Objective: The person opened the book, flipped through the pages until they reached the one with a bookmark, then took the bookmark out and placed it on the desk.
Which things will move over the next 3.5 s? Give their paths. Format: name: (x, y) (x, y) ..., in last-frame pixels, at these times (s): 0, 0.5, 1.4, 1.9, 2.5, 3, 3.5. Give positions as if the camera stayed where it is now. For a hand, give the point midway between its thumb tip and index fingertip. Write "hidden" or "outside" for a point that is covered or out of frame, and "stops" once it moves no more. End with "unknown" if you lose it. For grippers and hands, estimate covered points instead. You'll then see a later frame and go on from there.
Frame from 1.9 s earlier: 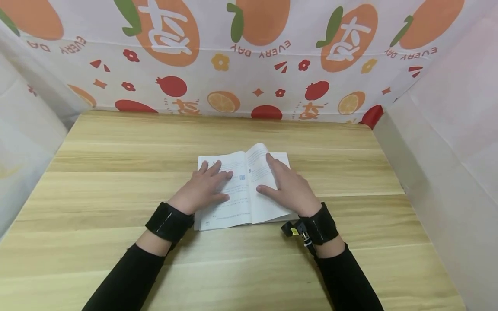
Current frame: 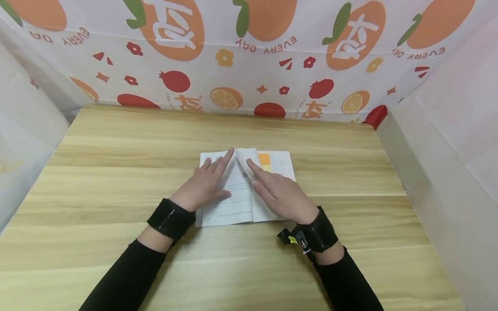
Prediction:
orange and yellow bookmark: (265, 163) (265, 163) (265, 163) (258, 181) (294, 177) (318, 182) (317, 181)
left hand: (218, 175) (222, 180) (215, 177) (215, 182) (214, 183) (216, 178) (230, 153)
right hand: (237, 173) (232, 188) (250, 175) (248, 175) (287, 177) (308, 187) (307, 186)

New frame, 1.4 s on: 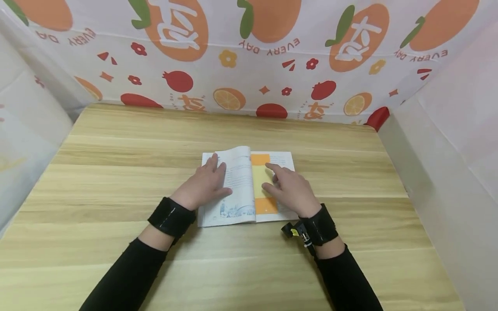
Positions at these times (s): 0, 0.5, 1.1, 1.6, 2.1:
orange and yellow bookmark: (263, 183) (260, 181) (297, 177) (319, 183) (319, 182)
left hand: (217, 177) (217, 182) (216, 183) (218, 178) (233, 154)
right hand: (252, 175) (250, 176) (289, 177) (310, 187) (309, 187)

